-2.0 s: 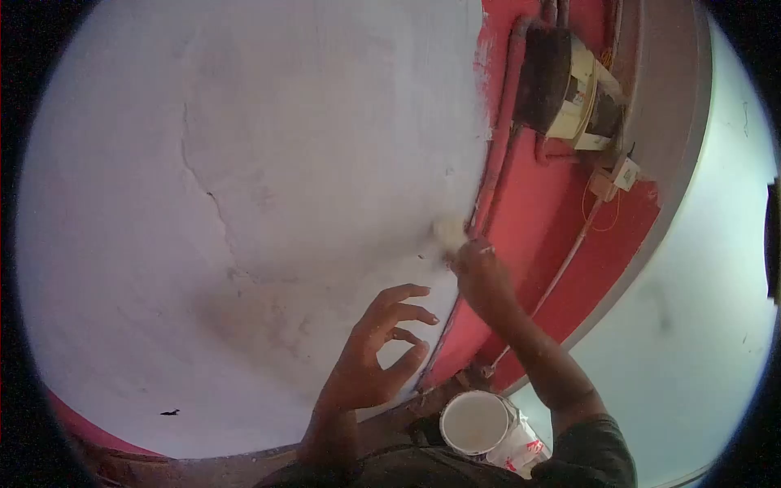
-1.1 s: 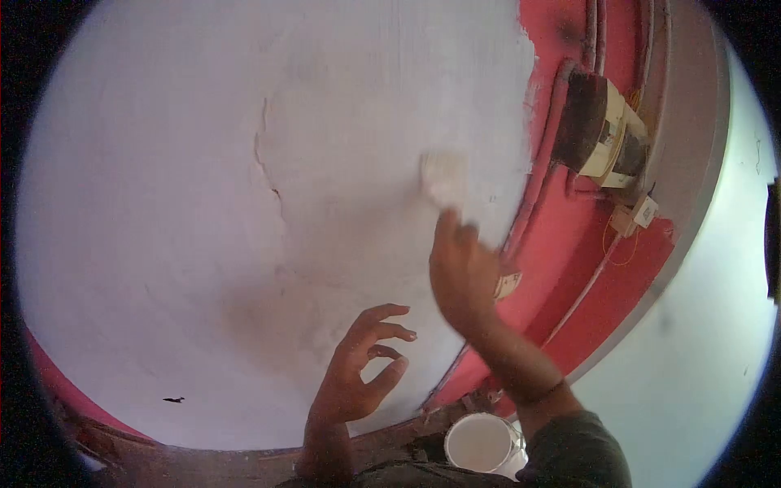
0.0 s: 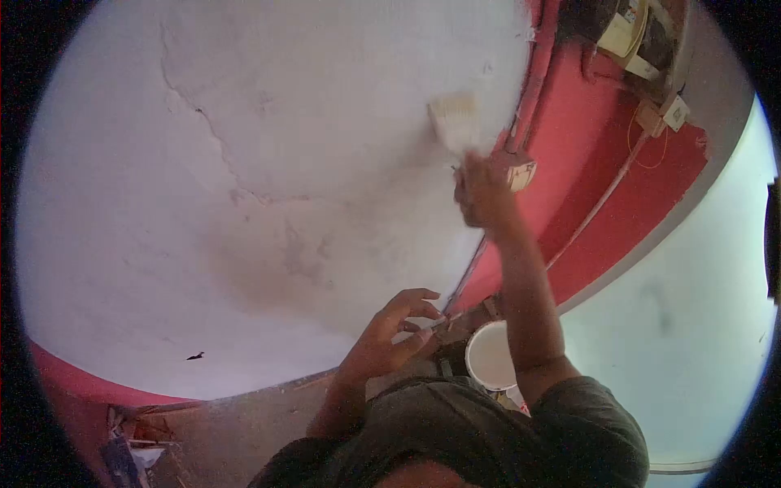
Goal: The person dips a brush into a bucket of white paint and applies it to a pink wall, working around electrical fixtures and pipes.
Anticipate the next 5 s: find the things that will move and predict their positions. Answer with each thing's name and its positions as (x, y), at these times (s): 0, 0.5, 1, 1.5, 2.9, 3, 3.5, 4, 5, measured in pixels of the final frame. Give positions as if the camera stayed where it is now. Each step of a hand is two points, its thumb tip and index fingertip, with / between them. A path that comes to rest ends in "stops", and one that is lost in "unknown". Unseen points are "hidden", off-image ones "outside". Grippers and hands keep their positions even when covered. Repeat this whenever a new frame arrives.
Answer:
white paintbrush: (461, 137) (435, 250) (406, 198) (392, 243) (496, 353) (493, 349) (475, 357) (478, 360) (463, 347)
left hand: (430, 335)/(436, 305) (424, 335)/(433, 308) (424, 343)/(427, 314) (418, 341)/(422, 314) (485, 345)/(486, 347) (484, 348)/(483, 350) (479, 342)/(478, 343) (474, 327)/(472, 330) (427, 359)/(435, 356)
right hand: (474, 152)/(462, 186) (432, 252)/(432, 271) (407, 216)/(408, 240) (397, 263)/(408, 272) (489, 363)/(491, 365) (488, 360)/(489, 363) (470, 364)/(470, 366) (475, 366)/(477, 370) (471, 357)/(461, 358)

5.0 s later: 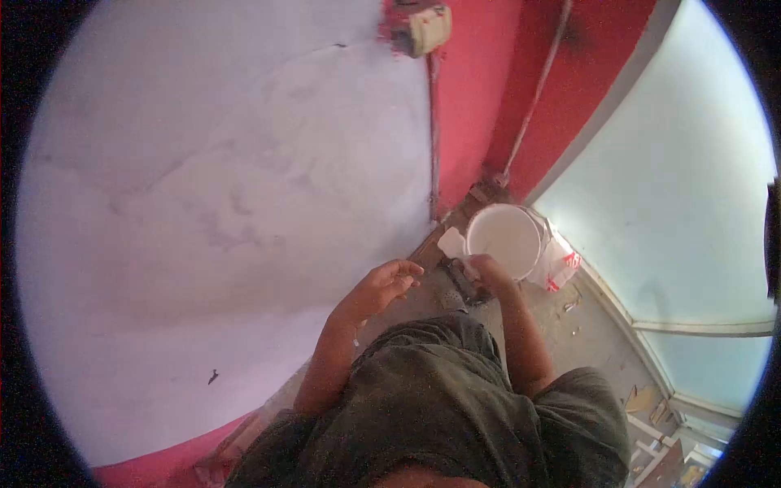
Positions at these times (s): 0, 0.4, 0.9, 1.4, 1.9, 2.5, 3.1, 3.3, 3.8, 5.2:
white paintbrush: (456, 249) (336, 246) (275, 244) (118, 256) (283, 277) (179, 179) (248, 182) (263, 168) (371, 253) (368, 216)
left hand: (410, 281)/(420, 274) (318, 354)/(334, 346) (266, 402)/(283, 393) (280, 408)/(297, 392) (271, 416)/(285, 404) (285, 407)/(301, 391) (295, 373)/(310, 356) (301, 360)/(315, 341) (320, 334)/(336, 320) (338, 333)/(350, 317)
right hand: (469, 258)/(460, 262) (357, 272)/(356, 248) (291, 273)/(283, 243) (134, 278)/(135, 247) (297, 294)/(293, 275) (204, 217)/(201, 192) (255, 185)/(269, 158) (278, 193)/(286, 178) (376, 266)/(378, 262) (371, 212)/(379, 229)

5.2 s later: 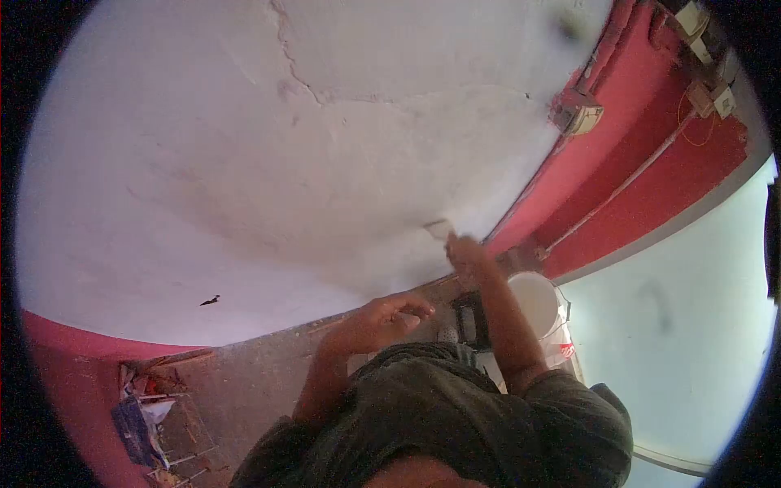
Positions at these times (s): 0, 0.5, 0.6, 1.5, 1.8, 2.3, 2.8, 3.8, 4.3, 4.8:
white paintbrush: (444, 233) (500, 134) (473, 150) (450, 119) (433, 181) (412, 256) (299, 105) (313, 151) (380, 282) (346, 172)
left hand: (417, 321)/(428, 312) (423, 324)/(433, 316) (423, 326)/(432, 317) (417, 310)/(428, 301) (421, 301)/(432, 289) (378, 305)/(389, 295) (313, 323)/(322, 316) (285, 357)/(297, 350) (277, 375)/(296, 366) (291, 369)/(307, 363)
right hand: (449, 231)/(448, 248) (512, 146)/(495, 180) (485, 163)/(477, 194) (474, 130)/(465, 173) (426, 203)/(421, 221) (421, 283)/(422, 272) (310, 156)/(307, 113) (323, 196)/(324, 173) (392, 293)/(397, 292) (353, 225)/(351, 206)

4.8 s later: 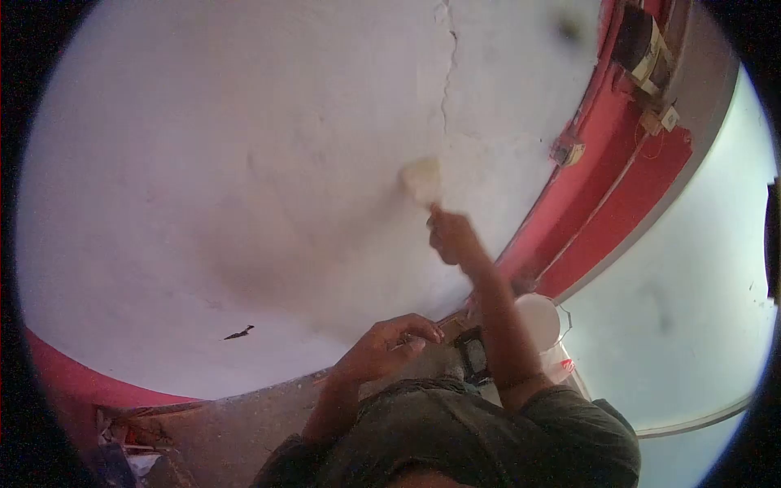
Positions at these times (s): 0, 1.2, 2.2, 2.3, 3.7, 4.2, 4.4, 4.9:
white paintbrush: (426, 192) (526, 332) (525, 325) (524, 323) (516, 327) (548, 284) (568, 247) (626, 122)
left hand: (422, 343)/(434, 336) (535, 289)/(535, 293) (541, 291)/(537, 294) (540, 292)/(537, 295) (544, 296)/(542, 298) (555, 277)/(553, 279) (566, 264)/(565, 262) (610, 167)/(612, 157)
right hand: (431, 235)/(429, 220) (522, 339)/(522, 339) (526, 324)/(524, 327) (524, 323)/(523, 325) (517, 334)/(518, 337) (560, 299)/(552, 298) (577, 262)/(568, 262) (636, 140)/(626, 134)

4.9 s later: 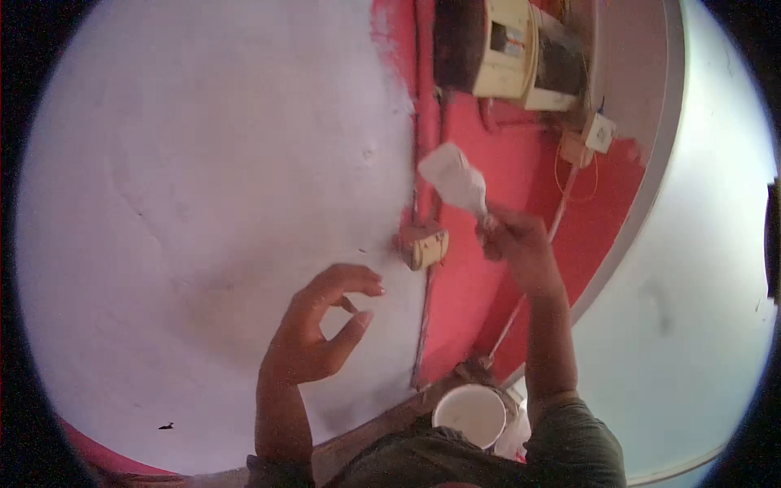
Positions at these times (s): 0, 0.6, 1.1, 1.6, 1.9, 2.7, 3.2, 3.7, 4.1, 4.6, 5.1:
white paintbrush: (465, 190) (400, 146) (399, 119) (410, 162) (411, 242) (383, 215) (389, 304) (389, 193) (397, 300) (368, 149) (382, 277)
left hand: (368, 314)/(377, 293) (314, 257)/(326, 232) (317, 298)/(325, 279) (353, 325)/(357, 301) (355, 344)/(365, 323) (356, 373)/(363, 350) (322, 380)/(335, 361) (306, 390)/(321, 374) (301, 391)/(318, 374) (321, 371)/(336, 358) (325, 329)/(335, 309)
right hand: (487, 217)/(472, 209) (418, 201)/(415, 156) (417, 112)/(421, 104) (415, 218)/(416, 198) (427, 249)/(429, 244) (381, 250)/(382, 234) (389, 318)/(393, 315) (398, 206)/(400, 210) (402, 314)/(405, 310) (396, 163)/(402, 159) (399, 294)/(398, 280)

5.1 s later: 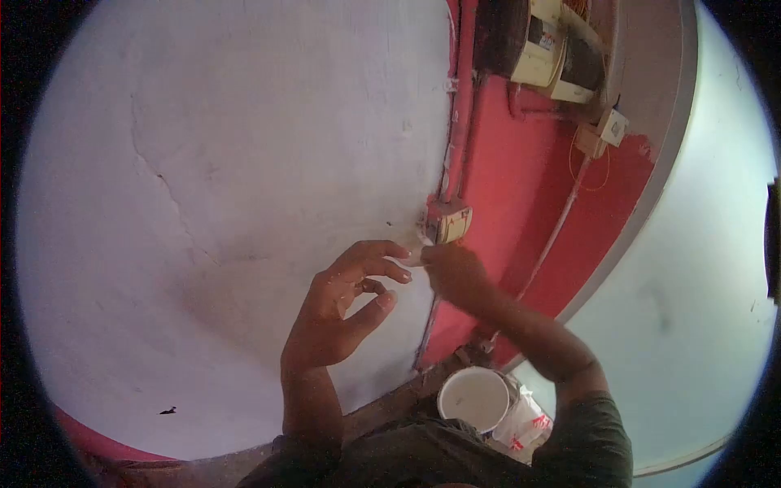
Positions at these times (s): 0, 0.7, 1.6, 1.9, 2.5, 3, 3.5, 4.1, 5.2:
white paintbrush: (415, 250) outside outside outside (389, 180) outside (448, 41) outside (442, 1)
left hand: (396, 299)/(403, 279) (399, 152)/(400, 123) (301, 203)/(309, 157) (215, 168)/(223, 128) (158, 245)/(163, 196) (254, 225)/(266, 182) (336, 200)/(348, 168) (335, 232)/(346, 200) (292, 294)/(308, 253)
right hand: (432, 267)/(430, 254) outside outside outside (413, 172)/(429, 160) outside (461, 67)/(475, 69) outside (455, 11)/(470, 9)

